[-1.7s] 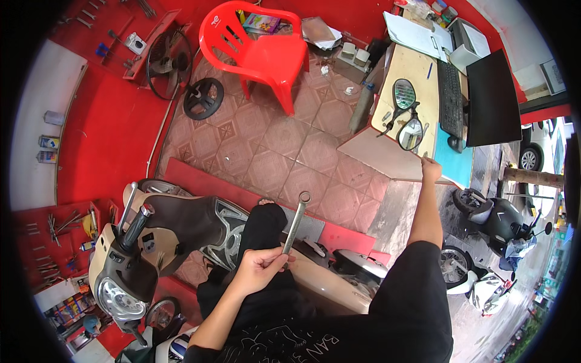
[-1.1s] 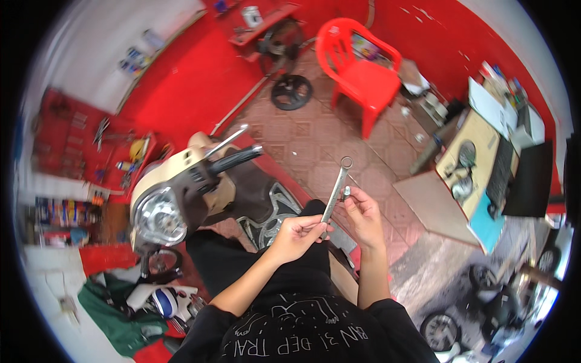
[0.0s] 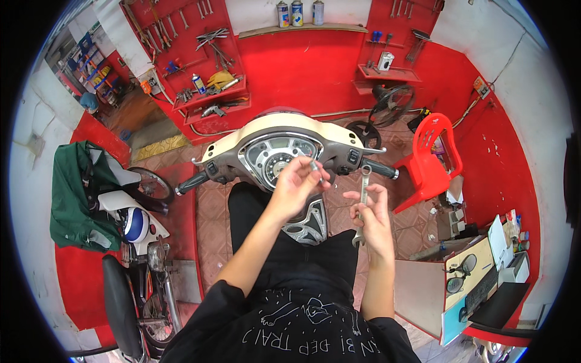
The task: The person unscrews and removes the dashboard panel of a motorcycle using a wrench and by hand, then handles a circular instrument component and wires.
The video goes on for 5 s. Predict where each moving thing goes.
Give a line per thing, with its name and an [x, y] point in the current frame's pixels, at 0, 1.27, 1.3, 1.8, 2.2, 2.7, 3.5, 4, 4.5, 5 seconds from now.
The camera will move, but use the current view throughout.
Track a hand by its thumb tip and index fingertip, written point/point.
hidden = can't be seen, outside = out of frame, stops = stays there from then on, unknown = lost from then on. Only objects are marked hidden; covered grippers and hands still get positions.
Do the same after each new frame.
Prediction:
silver combination wrench: [363, 201] [379, 174] [379, 172] [382, 153] [404, 138] [378, 168] [376, 149] [419, 140] [398, 177] [392, 173]
small silver bolt: [313, 166] hidden hidden [352, 133] stops
left hand: [317, 170]/[319, 168] [351, 137]/[354, 131] [351, 137]/[353, 130] [352, 138]/[355, 131] [351, 141]/[354, 134] [350, 139]/[354, 132] [349, 135]/[359, 130] [353, 138]/[358, 132] [353, 138]/[357, 133] [350, 131]/[357, 127]
right hand: [359, 205]/[367, 186] [375, 171]/[371, 156] [375, 168]/[371, 153] [382, 145]/[378, 132] [412, 131]/[412, 124] [381, 155]/[373, 151] [376, 148]/[374, 142] [417, 135]/[409, 137] [415, 189]/[400, 179] [389, 191]/[396, 173]

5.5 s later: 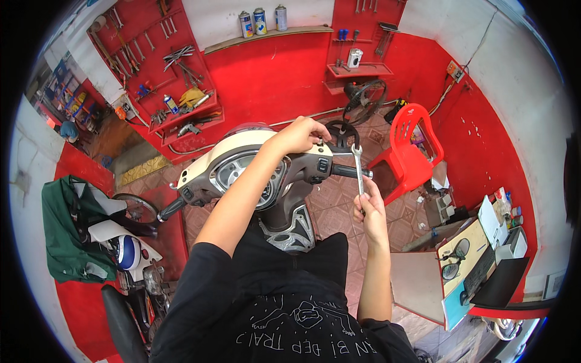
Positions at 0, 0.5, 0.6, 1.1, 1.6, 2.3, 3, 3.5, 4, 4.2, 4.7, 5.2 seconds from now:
silver combination wrench: [360, 178] [354, 172] [354, 173] [356, 176] [350, 172] [344, 134] [340, 137] [342, 140] [348, 151] [351, 161] [364, 154] [349, 111]
left hand: [317, 141]/[329, 138] [328, 147]/[322, 139] [327, 148]/[318, 138] [322, 141]/[319, 136] [328, 144]/[323, 138] [324, 148]/[322, 140] [324, 146]/[328, 138] [324, 148]/[328, 139] [323, 148]/[326, 138] [326, 145]/[328, 135] [325, 147]/[327, 135] [330, 138]/[329, 118]
right hand: [359, 195]/[362, 176] [351, 185]/[351, 173] [351, 187]/[352, 174] [352, 189]/[353, 177] [346, 185]/[347, 174] [335, 145]/[333, 140] [331, 147]/[328, 141] [333, 149]/[330, 144] [342, 162]/[340, 155] [351, 170]/[351, 164] [370, 161]/[368, 157] [356, 117]/[352, 125]

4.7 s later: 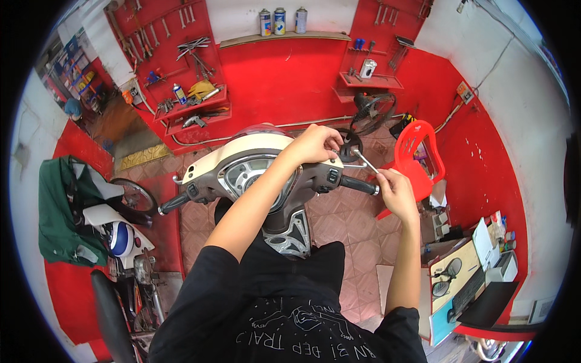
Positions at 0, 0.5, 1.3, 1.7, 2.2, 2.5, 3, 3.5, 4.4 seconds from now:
silver combination wrench: [374, 169] [365, 125] [365, 151] [363, 158] [347, 177] [341, 179] [336, 179] [322, 170] [365, 155]
left hand: [336, 157]/[339, 145] [342, 149]/[343, 129] [339, 155]/[339, 142] [336, 155]/[336, 143] [333, 154]/[339, 144] [329, 150]/[343, 142] [344, 149]/[341, 145] [335, 142]/[333, 137] [248, 128]/[247, 128]
right hand: [379, 176]/[377, 172] [371, 132]/[365, 138] [377, 147]/[388, 146] [377, 160]/[386, 156] [360, 200]/[352, 187] [346, 207]/[342, 198] [337, 210]/[335, 202] [321, 196]/[314, 182] [384, 147]/[384, 144]

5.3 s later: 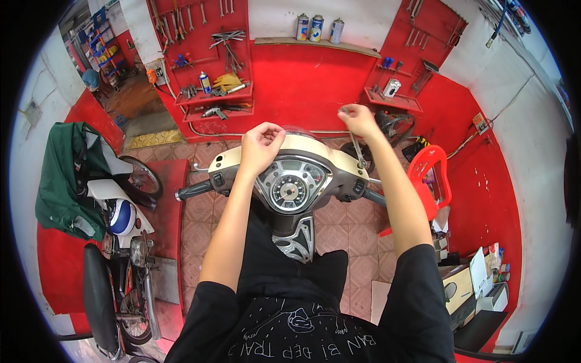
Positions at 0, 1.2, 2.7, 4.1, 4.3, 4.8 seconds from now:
silver combination wrench: [354, 141] [348, 139] [337, 140] [323, 149] stops
left hand: [284, 133]/[283, 132] [282, 133]/[282, 133] [291, 123]/[297, 116] [287, 144]/[291, 140] [303, 146]/[300, 143] [313, 152]/[308, 142]
right hand: [337, 114]/[342, 111] [326, 118]/[336, 122] [315, 133]/[325, 130] [316, 153]/[311, 133] [316, 156]/[306, 139] [314, 161]/[310, 140]

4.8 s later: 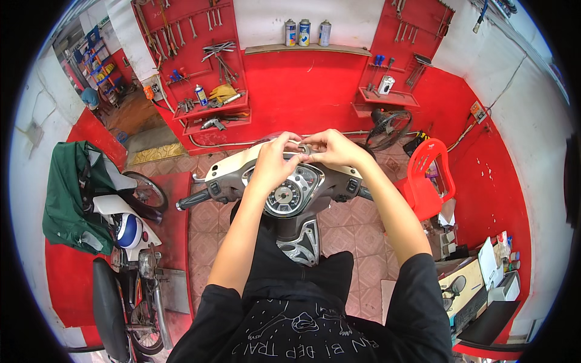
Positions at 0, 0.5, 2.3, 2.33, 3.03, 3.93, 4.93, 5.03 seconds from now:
silver combination wrench: [313, 150] [366, 148] [378, 154] [380, 158] [351, 184] [346, 152] [367, 170] [367, 172]
left hand: [305, 155]/[298, 146] [297, 144]/[288, 142] [292, 149]/[289, 145] [294, 149]/[291, 145] [341, 169]/[351, 160] [316, 165]/[309, 151] [340, 163]/[348, 152] [341, 164]/[348, 152]
right hand: [306, 164]/[302, 144] [374, 128]/[372, 128] [392, 135]/[386, 135] [396, 142]/[390, 140] [346, 208]/[341, 197] [353, 166]/[347, 147] [362, 169]/[357, 162] [364, 173]/[361, 165]

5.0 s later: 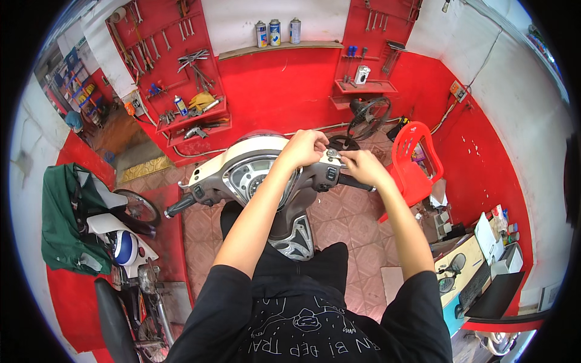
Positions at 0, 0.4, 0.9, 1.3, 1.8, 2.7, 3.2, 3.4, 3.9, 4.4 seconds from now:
silver combination wrench: [346, 160] [354, 161] [348, 160] [346, 162] [352, 145] [342, 141] [341, 144] [357, 152] [348, 156] [349, 157]
right hand: [344, 161]/[339, 154] [353, 166]/[347, 155] [347, 164]/[341, 156] [349, 166]/[342, 154] [358, 148]/[340, 143] [348, 149]/[351, 149] [347, 154]/[347, 151] [356, 157]/[350, 149] [344, 158]/[338, 150] [346, 158]/[341, 149]

